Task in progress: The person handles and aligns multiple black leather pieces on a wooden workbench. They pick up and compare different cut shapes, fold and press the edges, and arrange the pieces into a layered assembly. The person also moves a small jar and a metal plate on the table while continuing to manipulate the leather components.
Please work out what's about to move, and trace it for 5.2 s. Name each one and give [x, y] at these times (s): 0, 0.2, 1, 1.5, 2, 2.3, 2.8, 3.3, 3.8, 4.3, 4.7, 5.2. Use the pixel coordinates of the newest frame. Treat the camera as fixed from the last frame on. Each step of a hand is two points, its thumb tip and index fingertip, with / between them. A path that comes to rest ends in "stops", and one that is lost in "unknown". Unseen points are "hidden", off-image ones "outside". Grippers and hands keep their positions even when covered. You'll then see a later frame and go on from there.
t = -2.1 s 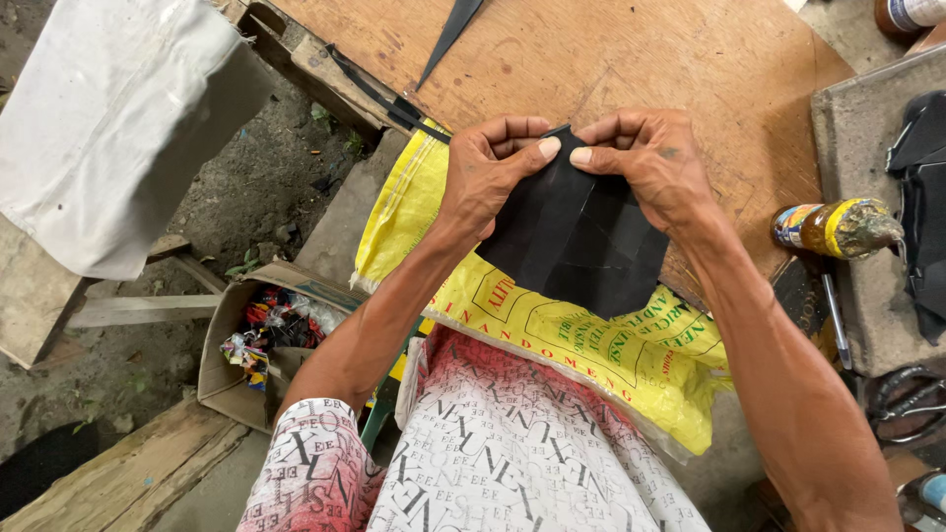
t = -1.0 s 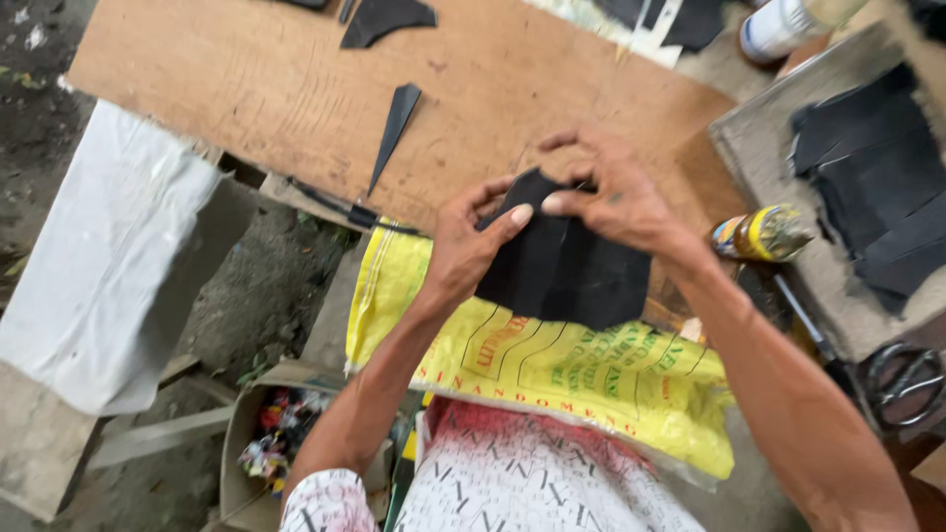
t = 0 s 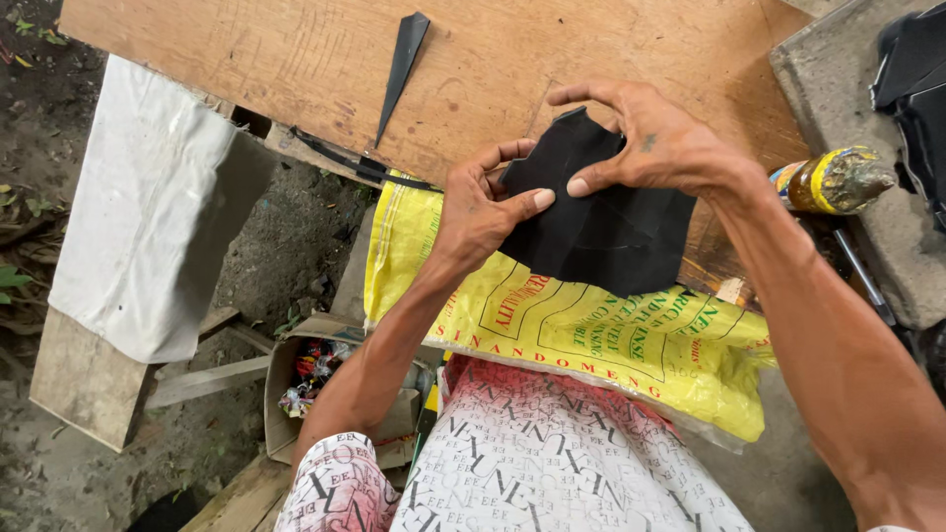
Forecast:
large patchwork black leather panel: [599, 214] [595, 215] [616, 172] [611, 180] [601, 180] [587, 156] [579, 67] outside outside outside stops
left hand: [545, 195]/[533, 147] [547, 196]/[538, 149] [499, 191]/[490, 171] [507, 197]/[500, 193] [504, 193]/[493, 187] [541, 240]/[534, 213] [606, 121]/[599, 65] outside outside outside [351, 22]/[348, 22] outside
right hand: [575, 193]/[553, 101] [571, 196]/[542, 116] [551, 201]/[550, 162] [523, 214]/[537, 160] [528, 213]/[546, 159] [567, 171]/[568, 128] [703, 171]/[711, 139] [680, 166]/[695, 133] [679, 151]/[688, 124] [688, 157]/[691, 141] [652, 150]/[663, 147] [572, 131]/[578, 103]

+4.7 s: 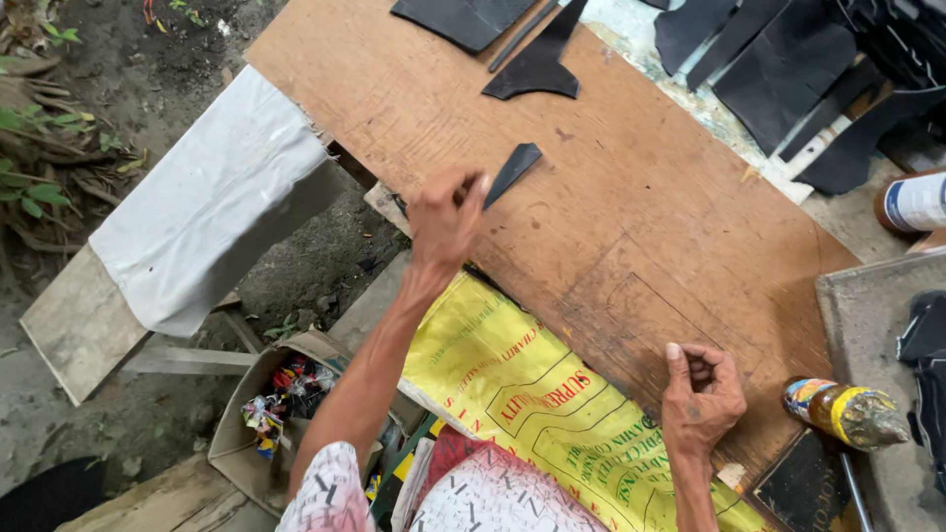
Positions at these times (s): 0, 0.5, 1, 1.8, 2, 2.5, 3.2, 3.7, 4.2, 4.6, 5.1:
boot-shaped black leather piece: [538, 66] [547, 80] [665, 238] [670, 257] [682, 284] [671, 314] [656, 326] stops
thin black leather strip: [522, 35] [522, 35] [522, 35] [597, 32] [629, 163] [626, 296] stops
left hand: [487, 175]/[483, 172] [513, 106]/[494, 99] [552, 144]/[565, 138] [581, 50]/[578, 32] [619, 190]/[624, 179] [602, 344]/[623, 309] [597, 344]/[619, 307] [599, 343]/[620, 306] [598, 345]/[619, 306] [597, 351]/[619, 306] [596, 353]/[618, 307]
right hand: [678, 347]/[688, 347] [619, 308]/[630, 288] [630, 248]/[640, 232] [656, 281]/[655, 272] [675, 305]/[667, 294] [636, 355]/[644, 333] [618, 369]/[623, 347] [618, 371]/[623, 347] [620, 372]/[625, 349] [615, 372]/[620, 352] [619, 368]/[628, 342]

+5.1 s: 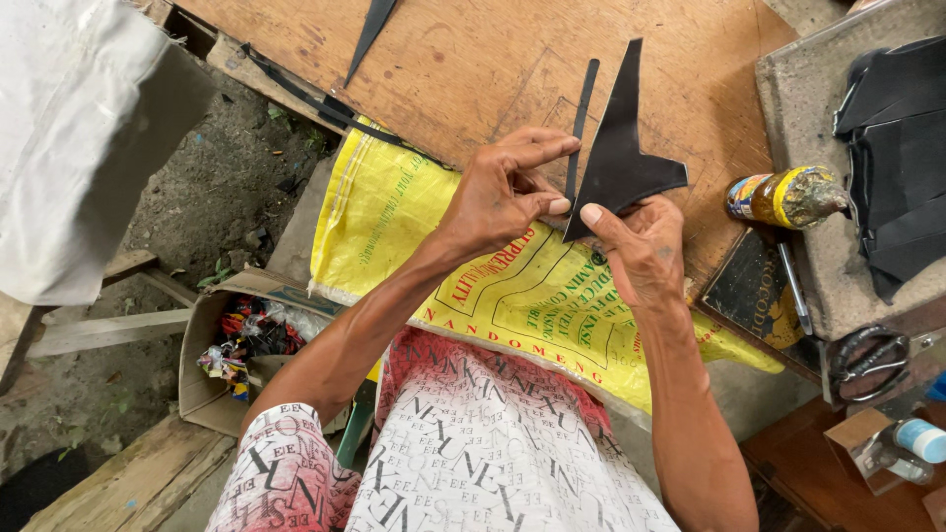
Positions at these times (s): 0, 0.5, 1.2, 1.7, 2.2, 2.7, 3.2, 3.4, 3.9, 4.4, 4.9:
boot-shaped black leather piece: [616, 163] [619, 161] [616, 174] [618, 187] [611, 190] [609, 190] [603, 193] [603, 195] [598, 205] stops
thin black leather strip: [579, 127] [572, 127] [586, 141] [584, 153] [577, 158] [576, 165] [572, 169] [573, 171] [580, 183] [575, 182] [574, 193]
left hand: [560, 204]/[576, 142] [556, 203]/[572, 142] [568, 222]/[601, 142] [559, 216]/[590, 149] [558, 216]/[586, 154] [562, 208]/[579, 158] [560, 206]/[579, 159] [559, 208]/[579, 162] [558, 209]/[581, 169] [561, 204]/[577, 171] [557, 215]/[588, 172]
right hand: [589, 215]/[595, 181] [578, 212]/[587, 212] [610, 212]/[629, 154] [597, 213]/[617, 172] [585, 215]/[607, 175] [595, 215]/[610, 174] [589, 214]/[605, 177] [586, 216]/[600, 179] [591, 222]/[605, 192] [587, 214]/[600, 188] [595, 222]/[599, 187]

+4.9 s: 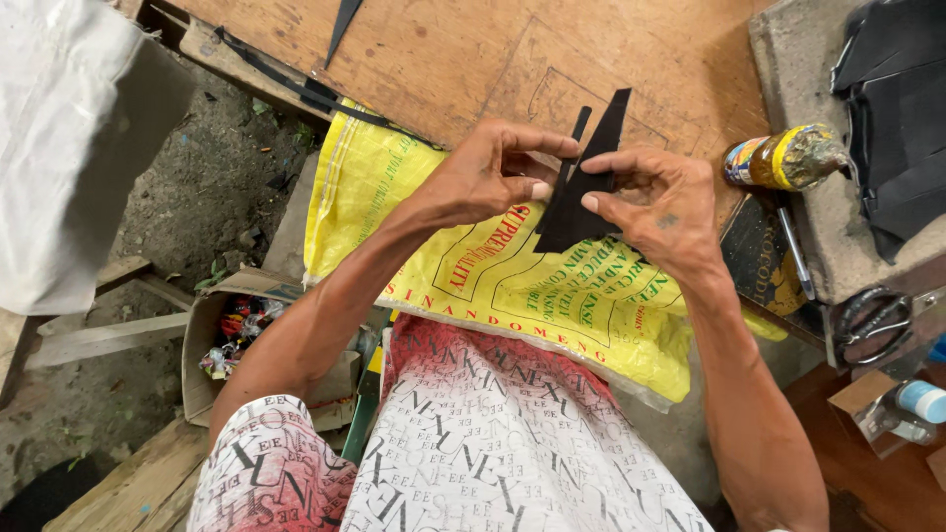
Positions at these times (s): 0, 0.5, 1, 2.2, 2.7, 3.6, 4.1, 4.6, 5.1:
boot-shaped black leather piece: [588, 185] [587, 186] [584, 197] [584, 214] [581, 228] stops
thin black leather strip: [563, 171] [558, 178] [560, 182] [557, 200] [554, 213] [558, 215] [555, 213] [557, 218] [561, 210]
left hand: [546, 194]/[577, 148] [545, 190]/[563, 153] [552, 194]/[563, 155] [556, 199]/[565, 163] [551, 201]/[567, 164] [556, 201]/[567, 165] [555, 195]/[562, 156] [558, 203]/[551, 154] [542, 180]/[545, 157]
right hand: [586, 200]/[589, 164] [581, 199]/[587, 166] [576, 200]/[583, 167] [575, 205]/[581, 177] [574, 218]/[576, 180] [575, 207]/[580, 180] [577, 200]/[586, 177] [575, 206]/[603, 169] [581, 196]/[600, 157]

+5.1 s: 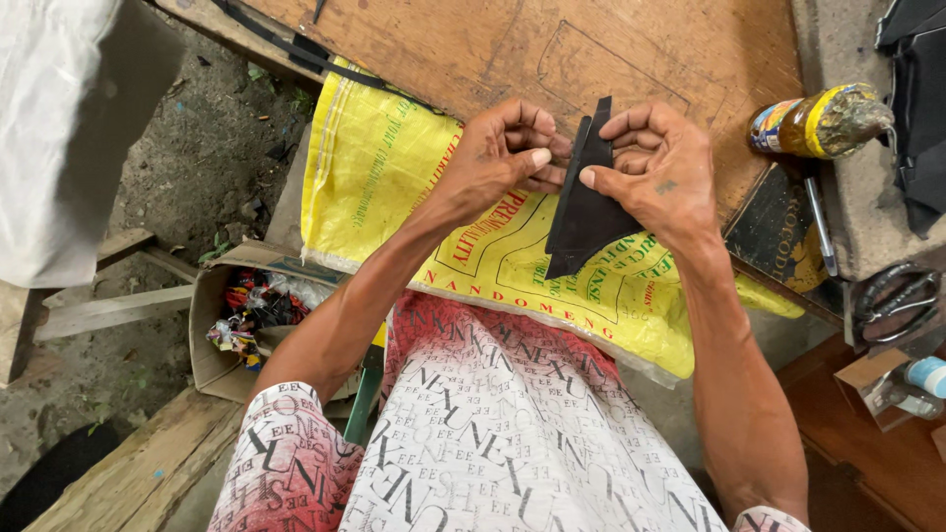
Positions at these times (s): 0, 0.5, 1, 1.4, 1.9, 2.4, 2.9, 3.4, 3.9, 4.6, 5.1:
boot-shaped black leather piece: [591, 204] [586, 206] [597, 223] [591, 200] [576, 174] [563, 116] [565, 125] [670, 79] [631, 131] [614, 105] [604, 108]
thin black leather strip: [566, 186] [561, 190] [569, 205] [568, 184] [542, 154] [536, 91] [540, 101] [479, 79] [533, 16] [584, 66] [587, 80]
left hand: [546, 154]/[550, 130] [563, 146]/[553, 116] [563, 146]/[556, 122] [575, 136]/[569, 101] [539, 101]/[533, 70] [556, 32]/[556, 0] [556, 64]/[561, 19] [439, 30]/outside [500, 29]/[490, 24] [556, 120]/[559, 101] [566, 121]/[567, 103]
right hand: [588, 172]/[609, 129] [579, 173]/[610, 116] [591, 159]/[603, 125] [598, 164]/[611, 118] [580, 119]/[588, 93] [589, 96]/[609, 54] [580, 90]/[585, 67] [670, 65]/[672, 64] [652, 98]/[684, 69] [621, 94]/[634, 52] [619, 95]/[619, 50]

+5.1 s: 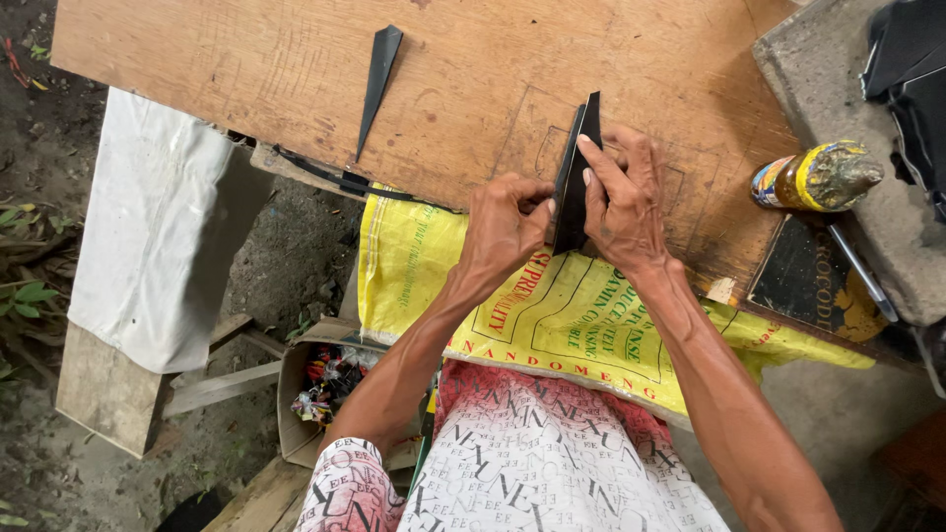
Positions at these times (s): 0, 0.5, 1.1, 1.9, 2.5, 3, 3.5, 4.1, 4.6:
boot-shaped black leather piece: [578, 189] [580, 194] [575, 195] [573, 195] [572, 195] [579, 209] [595, 190] [592, 204] [597, 205]
thin black leather strip: [565, 166] [542, 171] [563, 170] [557, 177] [562, 172] [559, 186] [579, 165] [519, 146] [519, 146]
narrow triangular black leather piece: [378, 80] [378, 80] [378, 80] [378, 80] [378, 80] [378, 80] [378, 80] [378, 80] [410, 68]
left hand: [549, 202]/[550, 186] [525, 214]/[533, 194] [542, 204]/[557, 181] [524, 220]/[538, 204] [527, 224]/[549, 205] [495, 246]/[489, 230] [584, 144]/[575, 152] [493, 125]/[497, 117] [403, 75]/[394, 75]
right hand: [594, 174]/[584, 141] [594, 178]/[587, 137] [593, 179]/[581, 137] [591, 177]/[572, 141] [590, 176]/[573, 141] [626, 174]/[623, 142] [612, 197]/[611, 174] [607, 204]/[606, 179] [601, 199]/[611, 152]

